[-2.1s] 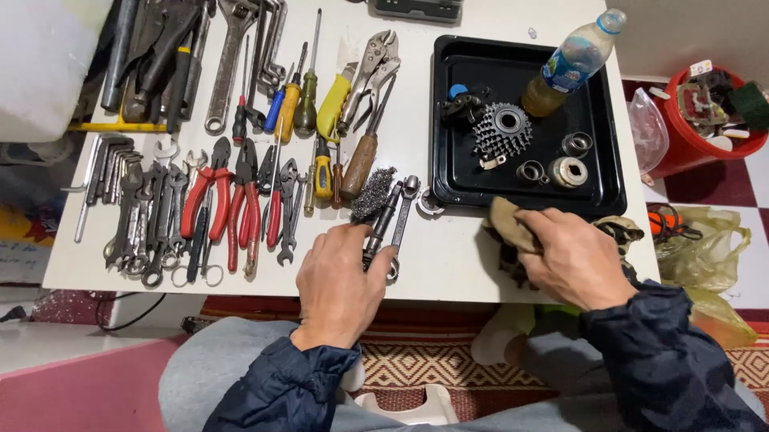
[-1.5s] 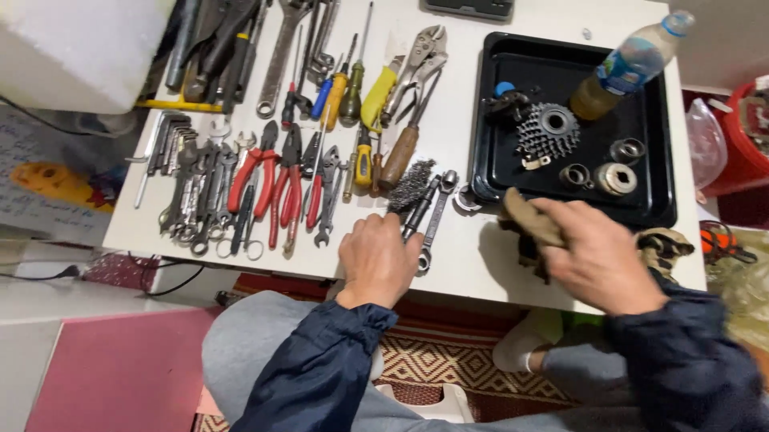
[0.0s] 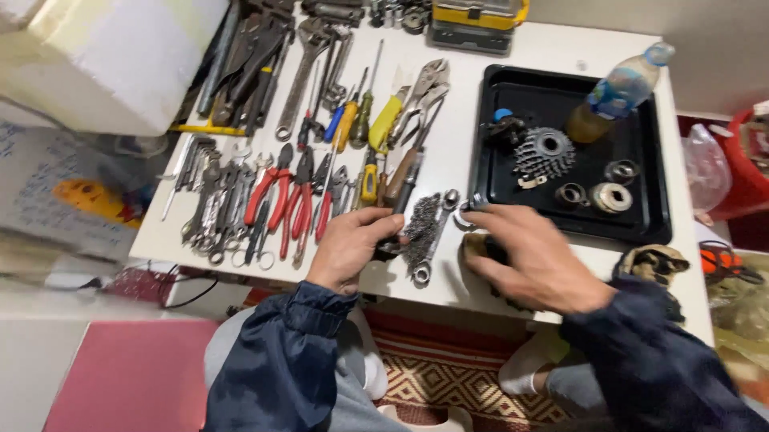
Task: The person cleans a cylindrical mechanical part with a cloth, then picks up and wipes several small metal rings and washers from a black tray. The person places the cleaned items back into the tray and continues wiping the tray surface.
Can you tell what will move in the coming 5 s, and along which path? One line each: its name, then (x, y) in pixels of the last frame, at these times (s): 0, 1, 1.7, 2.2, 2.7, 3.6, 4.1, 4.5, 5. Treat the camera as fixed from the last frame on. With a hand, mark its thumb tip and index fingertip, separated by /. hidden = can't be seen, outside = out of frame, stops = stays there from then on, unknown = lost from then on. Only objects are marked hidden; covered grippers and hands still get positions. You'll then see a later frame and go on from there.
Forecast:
dark steel axle spindle: (398, 206) (422, 207) (461, 185) (505, 212) hidden hidden (529, 219) (526, 201) (545, 204)
black and tan striped cloth: (493, 264) (500, 267) (545, 158) (576, 117) (606, 112) (580, 128) (578, 136) (600, 117) (601, 126)
steel wool scrubber: (422, 228) (495, 160) hidden hidden (522, 119) stops
left hand: (403, 218)/(398, 212) (426, 225)/(424, 224) (459, 207)/(453, 201) (520, 205)/(515, 209) (527, 200)/(528, 202) (527, 224)/(528, 230) (539, 208)/(557, 221) (531, 214)/(522, 196) (538, 213)/(559, 211)
right hand: (468, 259)/(465, 216) (480, 187)/(513, 159) (562, 173)/(563, 131) (543, 135)/(551, 108) (557, 123)/(567, 107) (532, 160)/(538, 137) (578, 154)/(571, 127) (581, 137)/(580, 109) (643, 110)/(577, 103)

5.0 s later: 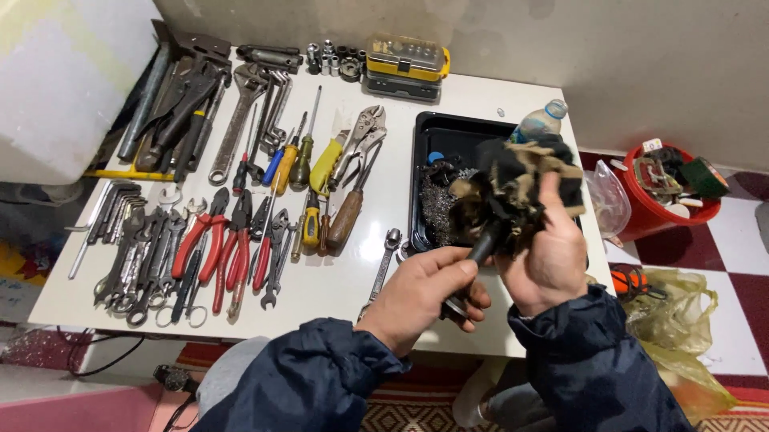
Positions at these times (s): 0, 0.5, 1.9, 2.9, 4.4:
dark steel axle spindle: (478, 254) (490, 255) (469, 262) (470, 268) (477, 235)
black and tan striped cloth: (514, 192) (540, 173) (544, 196) (503, 220) (510, 251)
left hand: (472, 265)/(491, 260) (483, 269)/(501, 277) (464, 255)/(490, 268) (477, 249)/(485, 256) (476, 257)/(471, 244)
right hand: (552, 171)/(497, 162) (532, 177)/(538, 162) (553, 182)/(544, 154) (480, 231)/(474, 206) (513, 254)/(489, 239)

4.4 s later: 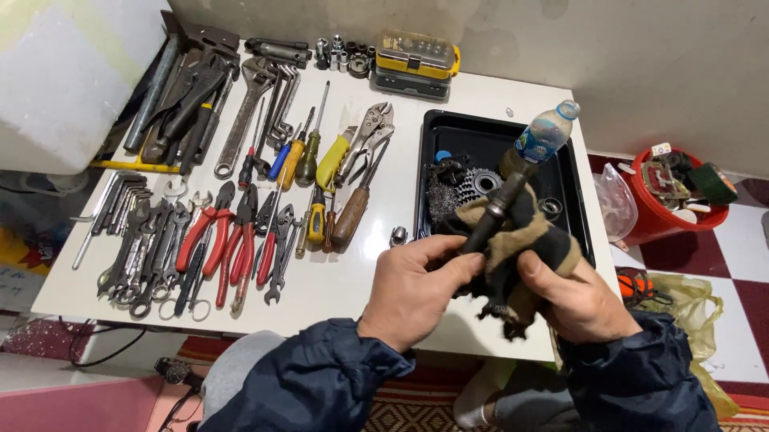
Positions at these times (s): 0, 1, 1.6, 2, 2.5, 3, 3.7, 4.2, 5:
dark steel axle spindle: (483, 234) (491, 245) (489, 253) (492, 242) (516, 239) (501, 238) (462, 233) (469, 280) (477, 262)
black and tan striped cloth: (519, 252) (506, 257) (504, 261) (505, 256) (526, 239) (514, 238) (548, 224) (511, 226) (530, 218)
left hand: (481, 256)/(476, 244) (473, 219)/(464, 244) (461, 229)/(458, 227) (434, 189)/(455, 241) (493, 251)/(478, 262) (515, 278)/(498, 279) (471, 239)/(485, 259) (490, 267)/(482, 277) (485, 263)/(489, 270)
right hand: (520, 255)/(495, 239) (480, 241)/(477, 232) (489, 232)/(481, 241) (487, 244)/(484, 235) (524, 204)/(511, 207) (488, 232)/(491, 219) (551, 206)/(550, 183) (482, 226)/(487, 213) (514, 201)/(516, 187)

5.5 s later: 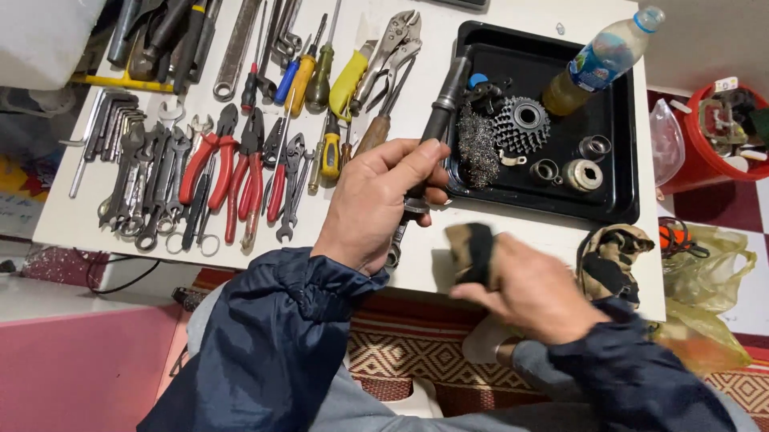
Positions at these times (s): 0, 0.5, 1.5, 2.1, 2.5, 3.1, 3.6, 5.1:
dark steel axle spindle: (436, 130) (438, 132) (450, 135) (449, 136) (448, 140) (455, 163) (459, 185) (421, 157)
black and tan striped cloth: (475, 254) (491, 243) (494, 228) (497, 226) (505, 226) (515, 255) (545, 254) (545, 254)
left hand: (435, 146)/(448, 157) (442, 149)/(447, 170) (452, 154)/(460, 168) (449, 158)/(457, 173) (451, 162)/(454, 175) (453, 173)/(459, 184) (463, 178)/(480, 193) (425, 153)/(436, 163)
right hand: (454, 298)/(473, 251) (467, 231)/(471, 210) (501, 227)/(489, 199) (485, 213)/(476, 196) (493, 219)/(485, 198) (496, 282)/(506, 229) (557, 185)/(563, 166) (555, 167)/(544, 145)

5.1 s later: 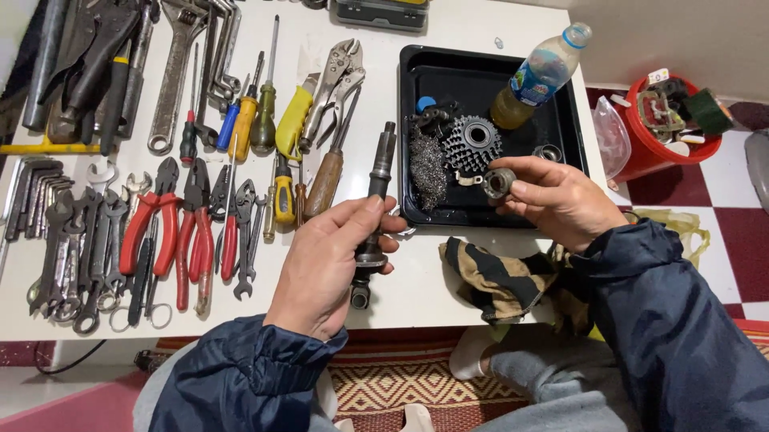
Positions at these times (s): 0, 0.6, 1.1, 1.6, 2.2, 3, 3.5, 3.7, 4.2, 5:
dark steel axle spindle: (375, 202) (408, 200) (416, 207) (445, 231) (456, 248) (449, 246) (441, 257) (438, 258) (445, 257) (437, 249)
steel bearing cone ring: (497, 184) (509, 192) (524, 183) (519, 171) (472, 234) (465, 239) (465, 245) (463, 245) (468, 247) (454, 232)
left hand: (378, 199)/(392, 204) (409, 209)/(420, 219) (416, 214)/(432, 219) (447, 238)/(458, 246) (460, 258)/(465, 265) (474, 254)/(459, 225) (474, 264)/(462, 235) (473, 265)/(458, 234) (477, 265)/(468, 237) (447, 225)/(452, 232)
right hand: (511, 187)/(498, 166) (529, 191)/(509, 173) (529, 204)/(520, 165) (534, 182)/(520, 152) (484, 256)/(463, 217) (548, 223)/(528, 183) (484, 262)/(459, 213) (480, 262)/(457, 215) (486, 262)/(462, 214) (567, 177)/(571, 169)

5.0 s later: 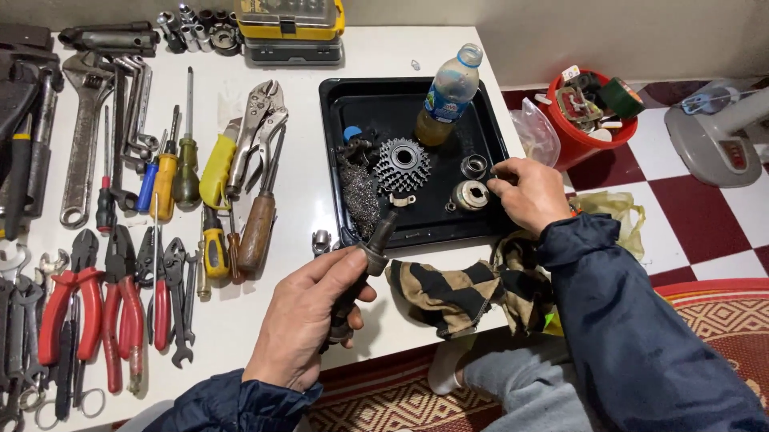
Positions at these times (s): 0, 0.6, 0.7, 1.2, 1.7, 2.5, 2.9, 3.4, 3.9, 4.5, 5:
dark steel axle spindle: (358, 278) (358, 282) (356, 282) (356, 284) (359, 283) (356, 281) (345, 277) (346, 276) (361, 288) (375, 288) (369, 282)
steel bearing cone ring: (371, 258) (372, 263) (371, 263) (370, 264) (374, 265) (372, 262) (360, 250) (360, 251) (375, 265) (388, 276) (379, 275)
steel bearing cone ring: (475, 167) (474, 166) (476, 165) (470, 165) (446, 191) (437, 195) stops
small metal nut: (451, 206) (451, 206) (451, 206) (451, 206) (451, 206) (451, 206) (451, 206) (451, 206) (456, 193) (419, 239) (417, 243)
left hand: (361, 254)/(374, 257) (364, 260)/(373, 257) (363, 262)/(372, 257) (361, 261)/(370, 259) (364, 260)/(375, 258) (361, 257)/(372, 257) (344, 243)/(362, 255) (345, 245)/(363, 255) (365, 257)/(383, 263) (378, 271)/(389, 271) (385, 280)/(384, 271)
right hand: (490, 181)/(494, 172) (478, 175)/(482, 145) (474, 173)/(477, 147) (474, 158)/(480, 138) (443, 201)/(441, 170) (466, 216)/(463, 177) (468, 210)/(468, 173) (451, 213)/(464, 195) (459, 195)/(462, 186) (434, 248)/(414, 229) (428, 246)/(413, 239)

